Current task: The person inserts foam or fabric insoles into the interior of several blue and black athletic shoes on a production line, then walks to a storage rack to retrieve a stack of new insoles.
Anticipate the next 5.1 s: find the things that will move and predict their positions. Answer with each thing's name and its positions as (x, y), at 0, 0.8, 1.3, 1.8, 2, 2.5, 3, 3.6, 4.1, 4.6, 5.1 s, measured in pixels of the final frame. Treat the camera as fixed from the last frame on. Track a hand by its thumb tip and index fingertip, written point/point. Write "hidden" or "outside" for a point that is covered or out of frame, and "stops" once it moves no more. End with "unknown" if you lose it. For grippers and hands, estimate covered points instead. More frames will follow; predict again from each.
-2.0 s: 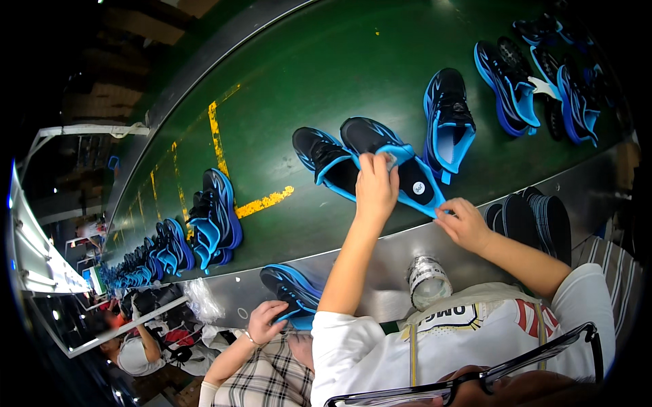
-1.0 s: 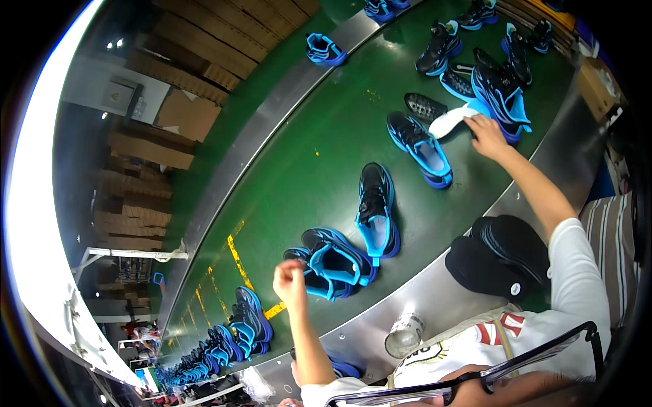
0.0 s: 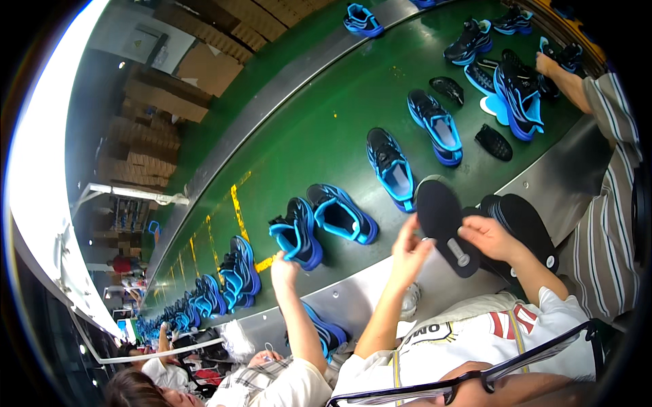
black insole with white underside: (446, 226) (435, 269) (438, 257) (440, 206) (433, 233) (427, 245) (444, 244) (440, 252) (441, 252) (460, 251) (461, 249)
light blue insole: (495, 108) (494, 114) (493, 109) (475, 230) (448, 239) (442, 266) (454, 254) (453, 248) (455, 249) (454, 250) (463, 241)
black insole with white underside: hidden (495, 59) (495, 59) (495, 59) (495, 59) (491, 67) (495, 63) (455, 257) (454, 260) (464, 249) (465, 251)
black insole with blue underside: (480, 80) (480, 80) (480, 80) (480, 80) (480, 80) (480, 80) (480, 80) (480, 80) (462, 94) (457, 226) (468, 249)
left hand: (423, 234)/(423, 224) (429, 266)/(428, 265) (430, 255)/(430, 255) (457, 222)/(447, 215) (443, 242)/(435, 239) (438, 268)/(428, 268) (448, 255)/(437, 256) (443, 251)/(434, 249) (445, 254)/(418, 263) (461, 272)/(443, 265) (431, 283)/(426, 280)
right hand: (461, 236)/(463, 238) (492, 113)/(478, 104) (488, 110)/(480, 93) (454, 193)/(445, 175) (471, 116)/(464, 105) (510, 76)/(501, 63) (491, 83)/(487, 77) (474, 146)/(470, 140) (477, 113)/(474, 102) (489, 240)/(481, 225) (486, 272)/(478, 246)

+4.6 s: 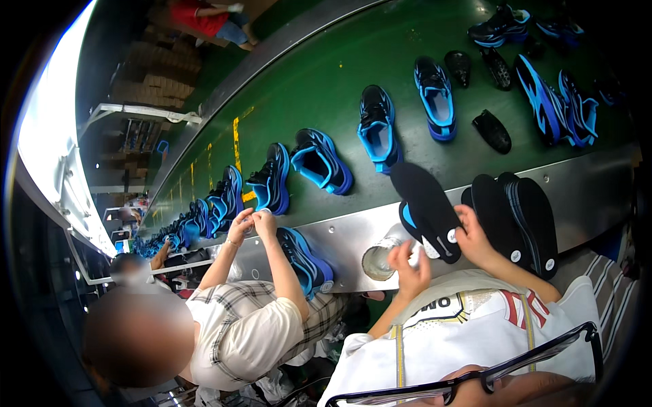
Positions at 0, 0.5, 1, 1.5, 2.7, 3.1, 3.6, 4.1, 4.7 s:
black and blue athletic shoe: (379, 128) (379, 128) (377, 133) (399, 139) (393, 138) (386, 139) stops
black insole with white underside: (423, 229) (430, 227) (446, 227) (446, 227) (446, 227) (446, 227) (454, 230) (474, 242) hidden
light blue insole: (421, 226) (437, 220) (450, 223) (450, 223) (450, 223) (450, 223) (458, 223) (488, 223) hidden
black insole with white underside: (430, 229) (437, 230) (451, 236) (451, 236) (451, 236) (451, 236) (455, 233) (487, 228) hidden
black insole with blue underside: (427, 203) (439, 229) (454, 239) (454, 239) (454, 239) (454, 239) (457, 236) (491, 231) (548, 222)
stack of black insoles: (493, 218) (493, 218) (493, 218) (493, 218) (493, 218) (493, 218) (493, 218) (493, 218) (529, 219)
stack of black insoles: (530, 222) (530, 222) (530, 222) (530, 222) (530, 222) (530, 222) (530, 222) (530, 222) (548, 214)
left hand: (420, 250)/(403, 237) (386, 251)/(381, 247) (368, 112)/(362, 103) (382, 119)/(376, 115) (379, 124)/(376, 120) (379, 225)/(373, 228) (403, 251)/(398, 242) (399, 248)/(394, 239) (514, 219)/(506, 222)
right hand: (457, 229)/(454, 211) (451, 259)/(450, 230) (500, 213)/(507, 186) (514, 262)/(526, 246) (446, 82)/(444, 80) (471, 202)/(475, 174) (448, 253)/(465, 219) (496, 241)/(503, 202) (559, 196)/(562, 177)

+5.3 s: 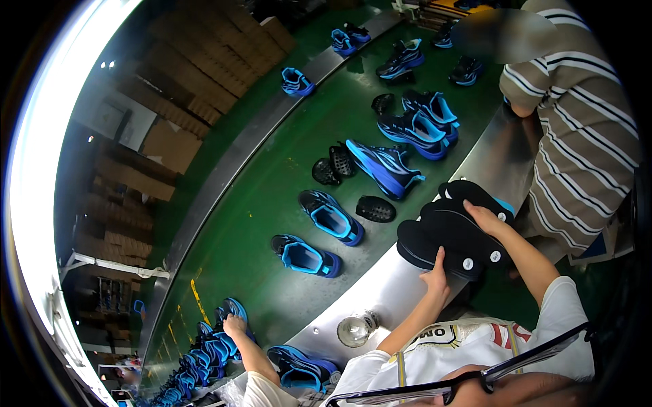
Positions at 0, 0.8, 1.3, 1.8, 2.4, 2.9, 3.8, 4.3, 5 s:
stack of black insoles: (436, 250) (428, 259) (550, 326) hidden hidden hidden hidden hidden hidden
stack of black insoles: (464, 230) (458, 269) (600, 350) hidden hidden hidden hidden hidden hidden
left hand: (443, 249)/(427, 267) (438, 272)/(419, 262) (569, 325)/(571, 287) unknown
right hand: (464, 205)/(465, 211) (459, 278)/(462, 251) (578, 368)/(602, 342) unknown

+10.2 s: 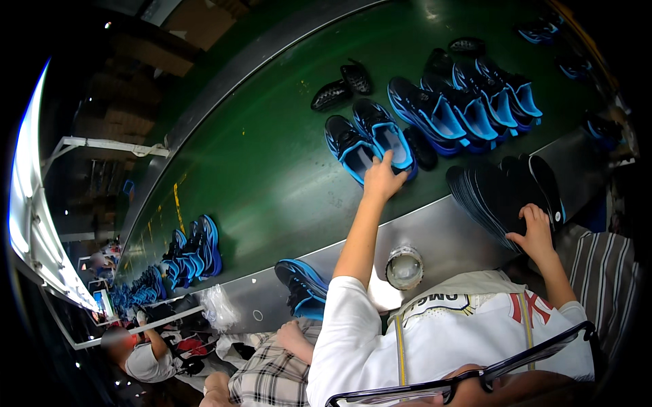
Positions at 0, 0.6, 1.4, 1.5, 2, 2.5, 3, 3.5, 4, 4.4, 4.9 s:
black and blue athletic shoe: (351, 150) (351, 168) (342, 186) (343, 189) (349, 187) (352, 188) (340, 190) (313, 193) (302, 180) stops
black and blue athletic shoe: (385, 136) (369, 143) (369, 143) (369, 143) (369, 143) (369, 143) (369, 143) (369, 143) (369, 148) (372, 172) (371, 171)
black insole with round sticker: (497, 201) (502, 202) (366, 185) (368, 186) (369, 187) (371, 190) (362, 196) (307, 191) (309, 183) stops
black insole with round sticker: hidden hidden hidden hidden hidden hidden hidden (532, 186) (549, 195) (425, 183) (384, 177)
left hand: (402, 175)/(389, 159) (331, 148)/(328, 150) (342, 174)/(340, 184) (336, 174)/(337, 186) (337, 177)/(339, 188) (337, 179)/(337, 187) (343, 187)/(328, 183) (283, 181)/(271, 179) (373, 139)/(356, 121) (352, 149)/(356, 155) (359, 162)/(351, 162)
right hand: (515, 238)/(523, 218) (518, 216)/(525, 192) (376, 201)/(375, 189) (387, 205)/(385, 193) (376, 199)/(379, 196) (383, 201)/(383, 198) (392, 220)/(388, 209) (512, 189)/(508, 168) (562, 225)/(566, 196) (423, 179)/(425, 179) (400, 193)/(401, 181)

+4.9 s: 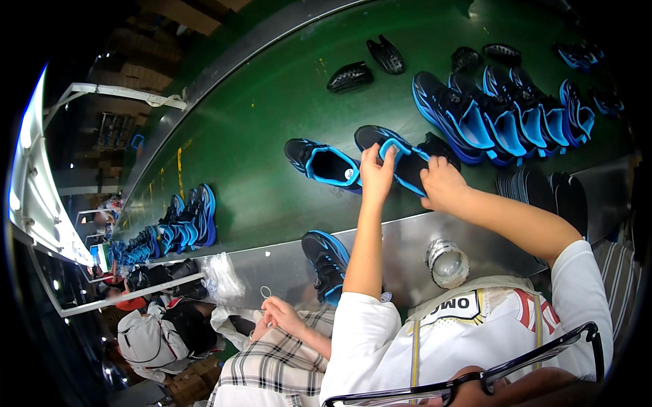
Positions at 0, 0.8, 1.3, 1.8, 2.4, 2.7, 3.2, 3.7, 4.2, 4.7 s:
black and blue athletic shoe: (399, 160) (399, 163) (397, 164) (397, 162) (375, 157) (378, 152) stops
black and blue athletic shoe: (451, 117) (451, 117) (451, 117) (451, 117) (451, 117) (451, 117) (458, 146) (451, 140) (449, 143) (444, 145)
black insole with round sticker: (414, 169) (408, 172) (408, 175) (413, 176) (371, 153) (380, 167) stops
black insole with round sticker: hidden hidden hidden (551, 199) (551, 199) (555, 206) (503, 154) (458, 147) (457, 150) (453, 155)
left hand: (389, 147)/(378, 146) (386, 153)/(386, 156) (384, 155)/(384, 158) (396, 160)/(376, 147) (335, 138)/(324, 129) (455, 113)/(438, 89) (445, 118)/(439, 131) (452, 127)/(445, 122) (452, 128)/(447, 125) (450, 131)/(434, 117)
right hand: (428, 189)/(431, 176) (413, 182)/(414, 178) (426, 189)/(425, 182) (435, 209)/(434, 198) (532, 224)/(538, 201) (559, 255)/(572, 241) (528, 187)/(527, 179) (462, 162)/(461, 156) (466, 167)/(466, 166) (479, 177)/(473, 171)

